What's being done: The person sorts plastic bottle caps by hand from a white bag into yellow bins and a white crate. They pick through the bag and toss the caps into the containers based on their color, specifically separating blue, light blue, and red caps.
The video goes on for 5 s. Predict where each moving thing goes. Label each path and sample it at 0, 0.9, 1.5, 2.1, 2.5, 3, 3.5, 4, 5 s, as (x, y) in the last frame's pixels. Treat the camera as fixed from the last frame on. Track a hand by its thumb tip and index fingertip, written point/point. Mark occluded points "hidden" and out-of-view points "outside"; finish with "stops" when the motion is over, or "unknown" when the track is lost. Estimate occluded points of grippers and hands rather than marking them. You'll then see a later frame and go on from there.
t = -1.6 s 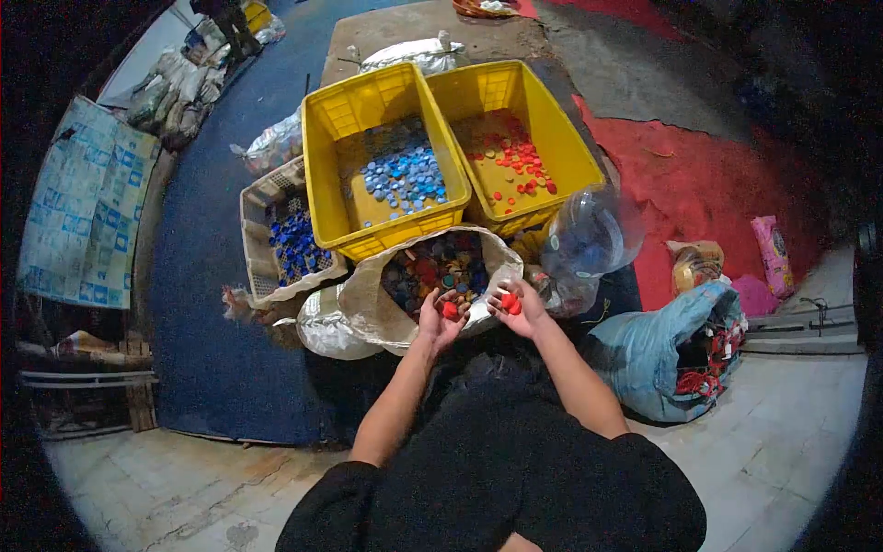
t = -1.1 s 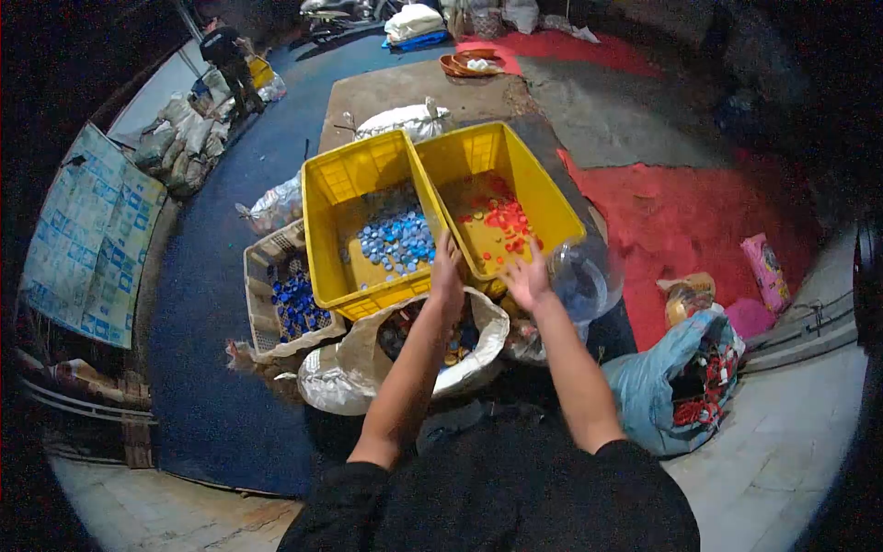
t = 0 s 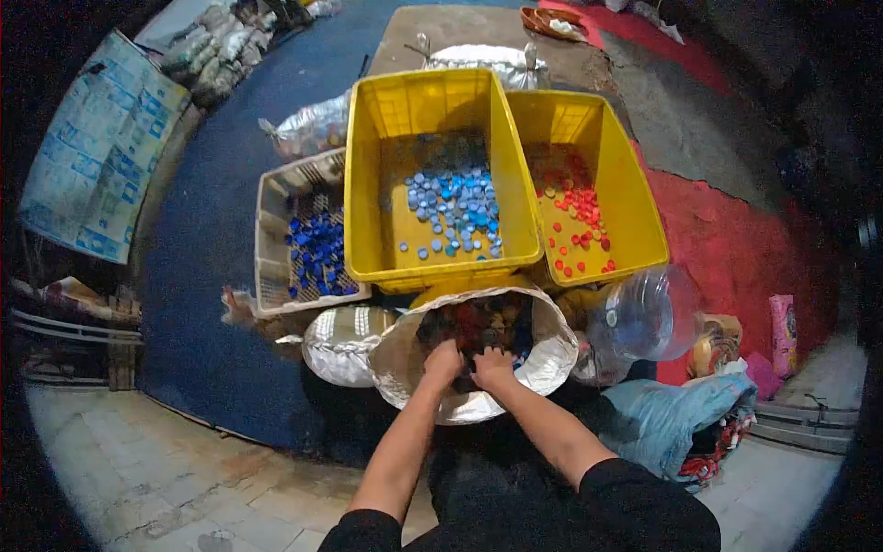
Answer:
handful of red caps: hidden hidden hidden (513, 351) (517, 353) (521, 356) (526, 360) (542, 370) hidden
handful of red caps: hidden hidden hidden hidden (436, 343) (419, 372) (451, 359) (483, 345) hidden
left hand: (461, 353)/(456, 344) (428, 374)/(428, 375) (457, 389)/(451, 384) (466, 320)/(460, 300) (445, 342)/(439, 337) (427, 369)/(430, 365) (466, 330)/(458, 306) (479, 340)/(483, 351) (455, 368)/(456, 366)
right hand: (475, 375)/(480, 362) (510, 357)/(514, 345) (463, 326)/(463, 310) (517, 345)/(515, 343) (487, 329)/(482, 333) (471, 316)/(474, 308) (530, 346)/(520, 340) (556, 349)/(539, 350) (515, 345)/(510, 344)

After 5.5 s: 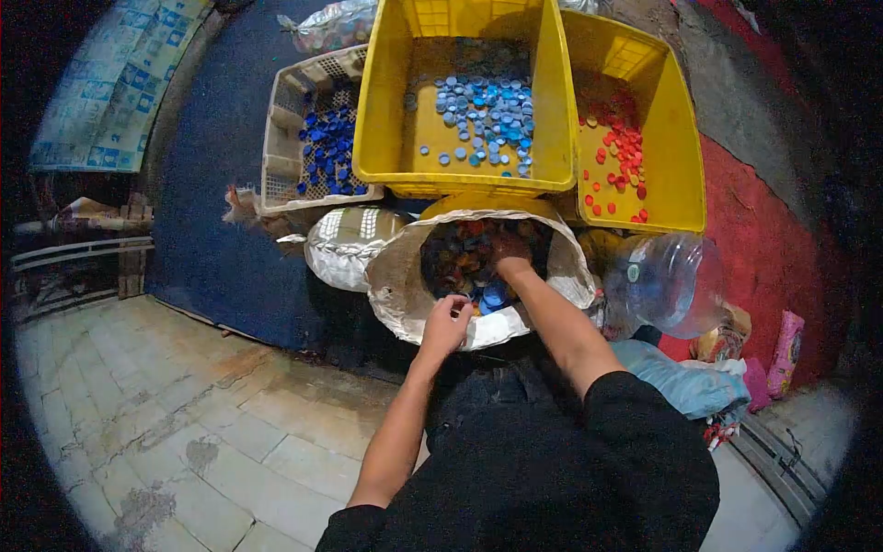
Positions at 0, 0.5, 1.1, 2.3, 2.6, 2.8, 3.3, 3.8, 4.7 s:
handful of light blue caps: hidden hidden (438, 280) (462, 296) (473, 203) hidden hidden hidden hidden
handful of light blue caps: hidden hidden hidden (513, 303) (507, 169) hidden hidden hidden hidden
left hand: (469, 304)/(465, 300) (479, 286)/(471, 276) (436, 276)/(437, 288) (466, 282)/(471, 298) (416, 166)/(467, 172) (382, 159)/(404, 156) (468, 349)/(454, 345) (464, 350)/(448, 354) (447, 310)/(442, 302)
right hand: (491, 244)/(494, 232) (513, 240)/(512, 235) (470, 242)/(480, 221) (527, 279)/(510, 284) (570, 160)/(535, 163) (560, 179)/(551, 172) (504, 334)/(505, 325) (488, 312)/(490, 294) (508, 280)/(517, 267)

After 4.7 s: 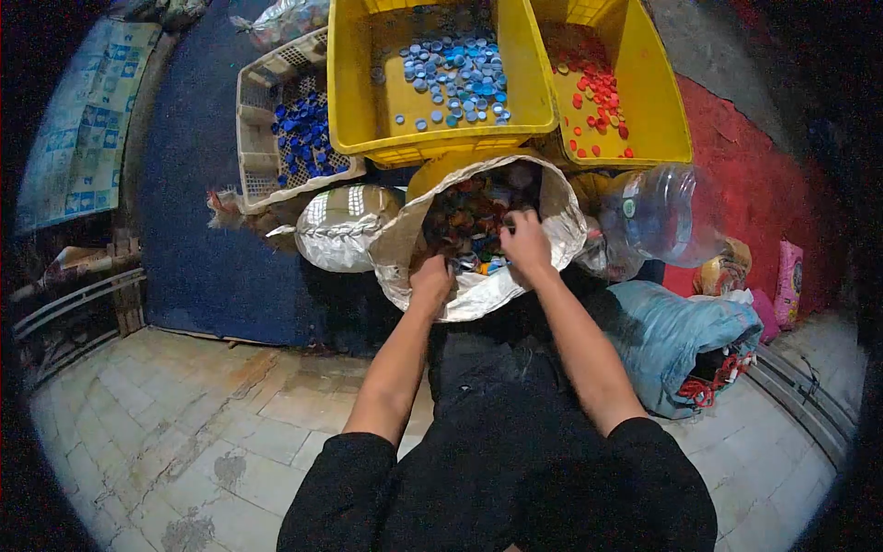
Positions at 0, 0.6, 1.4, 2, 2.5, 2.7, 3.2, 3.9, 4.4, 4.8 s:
white woven bag: (480, 239) (469, 224) (469, 224) (469, 224) (469, 224) (469, 224) (469, 224) (469, 224) (476, 234) (478, 239)
handful of light blue caps: hidden hidden (499, 242) (506, 240) (513, 239) (535, 256) (526, 278) hidden hidden hidden
handful of light blue caps: hidden hidden hidden (396, 245) (429, 252) (443, 255) (479, 264) hidden hidden hidden
left hand: (449, 271)/(442, 264) (417, 242)/(416, 239) (428, 215)/(424, 209) (394, 225)/(400, 247) (449, 219)/(444, 218) (449, 225)/(438, 210) (474, 244)/(484, 256) (470, 247)/(468, 246) (473, 307)/(454, 311) (476, 302)/(455, 305)
right hand: (506, 228)/(512, 215) (500, 246)/(501, 247) (502, 236)/(496, 230) (440, 227)/(450, 218) (517, 228)/(505, 228) (536, 241)/(528, 235) (531, 247)/(520, 255) (511, 263)/(510, 248) (502, 243)/(503, 238) (500, 208)/(501, 198)

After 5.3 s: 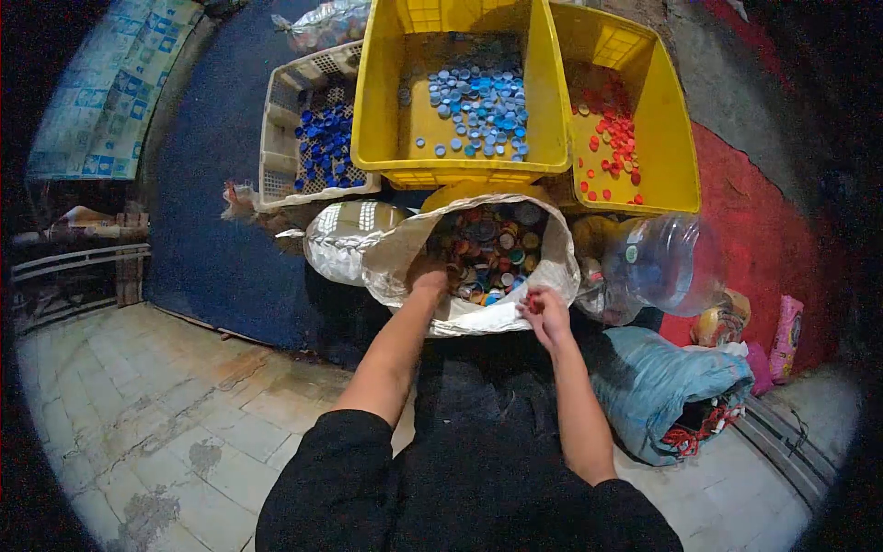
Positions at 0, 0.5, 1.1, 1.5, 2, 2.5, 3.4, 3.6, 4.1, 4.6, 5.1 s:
handful of red caps: (533, 304) (521, 291) (507, 277) (497, 267) (523, 307) hidden hidden hidden hidden (555, 326) (513, 274)
handful of red caps: hidden hidden (441, 303) (450, 293) hidden hidden (485, 277) (482, 287) (478, 285) (475, 284) (471, 282)
yellow bottle cap: hidden hidden hidden hidden hidden hidden (495, 298) (524, 277) hidden hidden hidden
left hand: (444, 268)/(441, 259) (443, 280)/(439, 277) (444, 311)/(440, 307) (446, 288)/(451, 284) (471, 225)/(468, 227) (480, 220)/(467, 213) (475, 260)/(497, 264) (474, 267)/(484, 275) (463, 264)/(455, 263) (466, 248)/(455, 241) (489, 275)/(477, 269)
right hand: (535, 294)/(530, 288) (464, 263)/(470, 256) (457, 245)/(460, 226) (505, 252)/(493, 263) (523, 282)/(520, 282) (539, 301)/(532, 300) (498, 315)/(501, 281) (516, 296)/(529, 264) (519, 283)/(516, 278) (556, 305)/(551, 304) (498, 268)/(503, 259)

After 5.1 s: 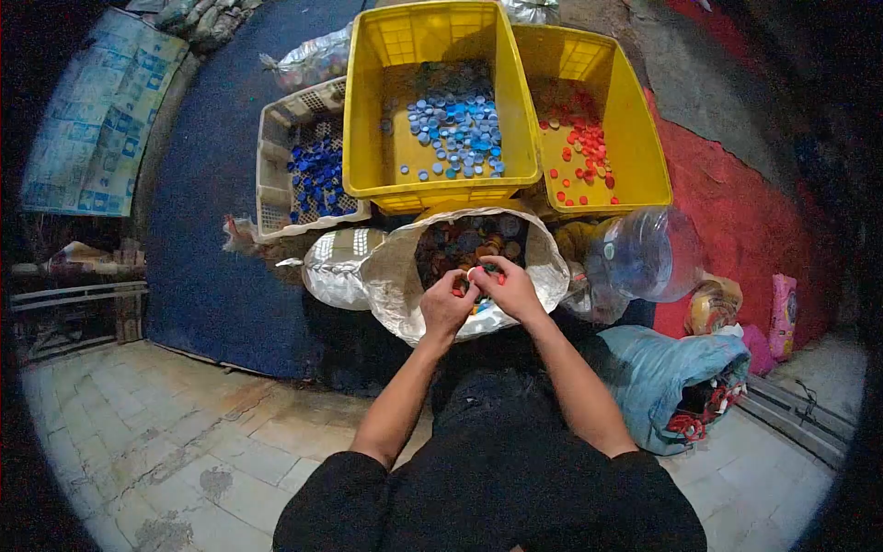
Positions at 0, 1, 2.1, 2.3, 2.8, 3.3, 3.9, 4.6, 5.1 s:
handful of red caps: (497, 277) (544, 297) (561, 296) (630, 191) hidden hidden hidden hidden hidden
handful of red caps: (459, 288) hidden (524, 276) (583, 194) hidden hidden hidden hidden hidden
left hand: (475, 281)/(463, 276) (474, 295)/(473, 297) (517, 263)/(529, 273) (577, 170)/(593, 188) (475, 324)/(462, 316) (494, 331)/(474, 328) (457, 321)/(449, 307) (478, 313)/(475, 299) (498, 297)/(492, 282)
right hand: (482, 273)/(487, 265) (555, 287)/(540, 281) (572, 273)/(558, 273) (656, 218)/(628, 208) (512, 295)/(508, 290) (506, 320)/(505, 310) (517, 325)/(514, 319) (496, 311)/(501, 305) (544, 278)/(537, 277)

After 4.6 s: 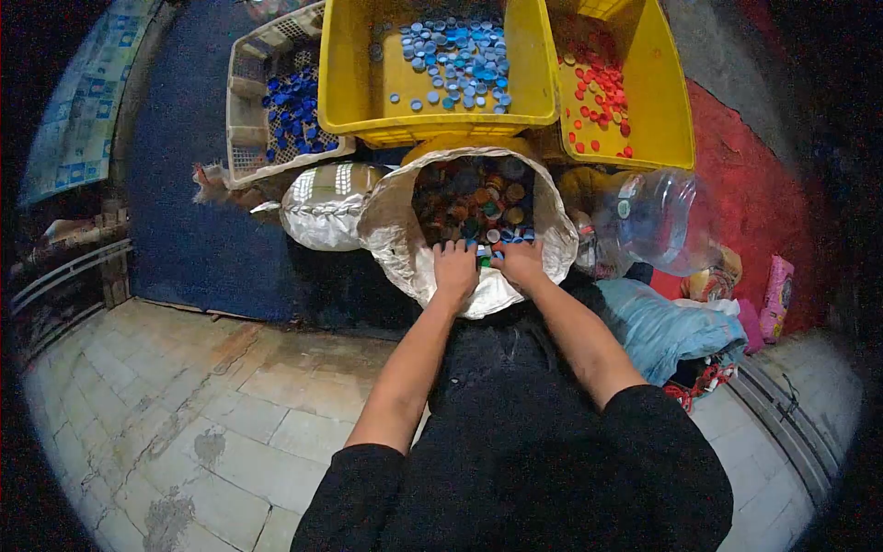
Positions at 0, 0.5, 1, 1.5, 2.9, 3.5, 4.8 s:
handful of light blue caps: hidden (548, 241) hidden hidden hidden hidden (410, 189)
handful of light blue caps: hidden hidden hidden hidden hidden (446, 255) (344, 151)
left hand: (474, 265)/(471, 249) (497, 248)/(491, 230) (490, 244)/(479, 239) (480, 246)/(491, 248) (504, 244)/(496, 241) (439, 245)/(451, 256) (335, 130)/(359, 136)
right hand: (494, 263)/(500, 255) (551, 231)/(543, 229) (523, 245)/(519, 238) (501, 244)/(510, 240) (535, 237)/(543, 235) (539, 229)/(542, 228) (442, 184)/(416, 173)

